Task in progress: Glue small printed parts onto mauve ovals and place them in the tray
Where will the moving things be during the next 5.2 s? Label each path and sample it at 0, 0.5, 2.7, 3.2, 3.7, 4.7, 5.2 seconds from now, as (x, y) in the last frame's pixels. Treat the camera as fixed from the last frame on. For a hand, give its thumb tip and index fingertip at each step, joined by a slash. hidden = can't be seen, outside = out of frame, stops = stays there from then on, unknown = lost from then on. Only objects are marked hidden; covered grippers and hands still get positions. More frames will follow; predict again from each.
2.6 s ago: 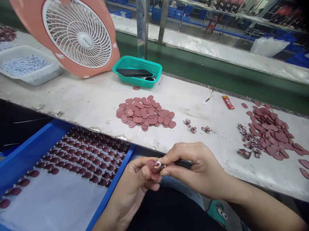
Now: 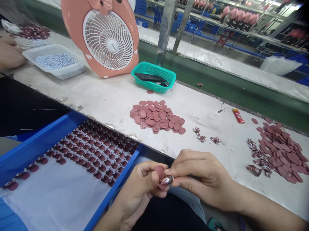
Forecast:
mauve oval: (160, 173) (157, 170) (65, 169) (67, 168) (66, 165) stops
small printed part: (167, 181) (164, 177) (54, 172) (58, 172) (59, 168) (63, 159) (63, 159)
translucent glue bottle: (211, 116) (211, 116) (211, 116) (211, 116) (205, 119) (178, 147) (177, 151)
mauve oval: hidden hidden hidden hidden hidden (156, 151) (147, 162)
left hand: (160, 169)/(165, 168) (158, 166)/(163, 168) (63, 168)/(59, 166) (67, 167)/(63, 165) (58, 161)/(56, 159) (162, 153)/(156, 152) (147, 164)/(150, 155)

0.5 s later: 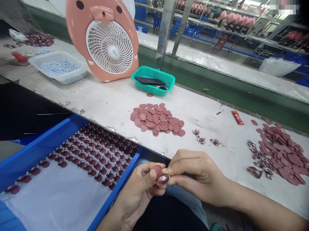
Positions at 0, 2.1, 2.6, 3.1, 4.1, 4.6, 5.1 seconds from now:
mauve oval: (157, 172) (66, 172) (69, 171) (68, 167) stops
small printed part: (163, 179) (56, 175) (60, 175) (61, 171) (65, 162) stops
translucent glue bottle: (209, 119) (209, 119) (209, 119) (204, 121) (177, 149) (177, 153) (224, 193)
mauve oval: hidden hidden hidden hidden (156, 153) (147, 164) (157, 164)
left hand: (158, 168)/(163, 170) (65, 171)/(61, 169) (68, 170)/(64, 168) (60, 164)/(58, 162) (162, 155)/(156, 154) (147, 166)/(150, 157) (152, 165)/(157, 157)

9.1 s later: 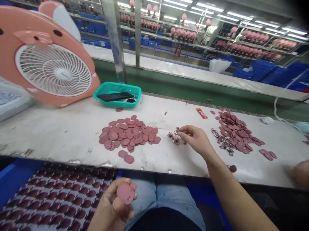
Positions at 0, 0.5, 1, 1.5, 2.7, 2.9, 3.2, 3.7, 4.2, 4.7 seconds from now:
mauve oval: (126, 193) (126, 199) (124, 200) (121, 201) (111, 210) (109, 212) (106, 217) (108, 213) (112, 210) (108, 216)
small printed part: (177, 131) (140, 189) (138, 195) (134, 200) (127, 207) (126, 210) (124, 216) (121, 223) (122, 219) (121, 219)
left hand: (128, 195)/(127, 180) (126, 199)/(138, 192) (126, 199)/(137, 198) (126, 197)/(136, 200) (126, 198)/(136, 196) (125, 200)/(136, 201) (122, 207)/(130, 204) (123, 215)/(132, 200) (125, 206)/(131, 202) (125, 201)/(134, 194)
right hand: (175, 130)/(177, 132) (143, 198)/(140, 190) (142, 200)/(139, 196) (140, 201)/(136, 201) (138, 203)/(132, 207) (137, 207)/(131, 208) (137, 223)/(125, 198) (140, 210)/(125, 212) (139, 209)/(130, 211) (138, 207)/(133, 208)

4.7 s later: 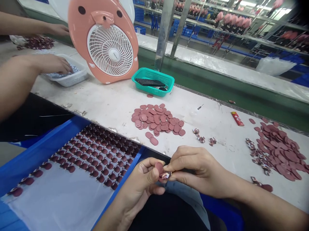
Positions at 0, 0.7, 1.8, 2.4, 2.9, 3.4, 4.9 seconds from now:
translucent glue bottle: (193, 114) (193, 114) (193, 114) (193, 114) (186, 129) (175, 152) (207, 177)
mauve oval: (159, 169) (147, 144) (76, 174) (78, 172) (80, 169) stops
small printed part: (166, 176) (140, 150) (69, 176) (71, 172) (75, 166) stops
mauve oval: (154, 141) (154, 141) (154, 141) (154, 141) (156, 147) (159, 157) (154, 164)
left hand: (160, 167)/(161, 167) (149, 149)/(146, 149) (76, 173)/(72, 173) (82, 159)/(73, 154) (153, 154)/(157, 149) (159, 158)/(158, 157) (153, 166)/(154, 156)
right hand: (169, 177)/(165, 176) (151, 154)/(149, 152) (168, 159)/(165, 158) (207, 126)/(224, 118) unknown

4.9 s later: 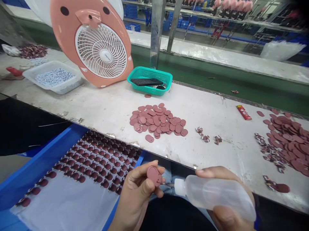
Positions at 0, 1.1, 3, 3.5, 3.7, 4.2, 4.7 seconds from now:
translucent glue bottle: (215, 195) (211, 192) (201, 107) stops
mauve oval: (154, 176) (153, 176) hidden hidden hidden (169, 174) (168, 177)
small printed part: (218, 139) (218, 139) (218, 139) (216, 138) (219, 132) (200, 159) (178, 175)
right hand: (218, 210)/(202, 174) (214, 196)/(200, 174) (197, 106)/(197, 103) (216, 140)/(213, 135) (215, 132)/(213, 132) (203, 163)/(191, 160) (181, 182)/(177, 176)

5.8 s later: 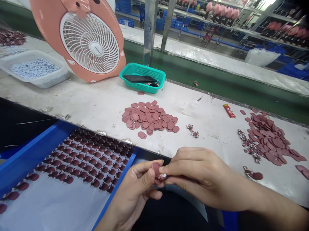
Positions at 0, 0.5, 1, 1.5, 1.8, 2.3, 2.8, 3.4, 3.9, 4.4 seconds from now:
mauve oval: (156, 169) (157, 176) (153, 175) (152, 173) (151, 172) (151, 170) (146, 148) (97, 166) (75, 186) (78, 185)
small printed part: (163, 176) (166, 189) (161, 184) (159, 180) (157, 178) (156, 176) (144, 156) (89, 171) (68, 191) (70, 189)
left hand: (157, 168)/(162, 165) (159, 177)/(163, 173) (153, 175)/(162, 170) (153, 173)/(159, 169) (152, 172)/(157, 167) (152, 173)/(156, 166) (148, 163)/(140, 160) (92, 170)/(93, 170) (74, 186)/(71, 187) (76, 183)/(72, 186)
right hand: (168, 182)/(160, 182) (172, 189)/(158, 187) (167, 193)/(154, 179) (164, 184)/(153, 183) (162, 184)/(154, 182) (159, 181)/(155, 183) (151, 161)/(147, 156) (146, 177)/(141, 174) (165, 157)/(160, 156) (169, 151)/(166, 150)

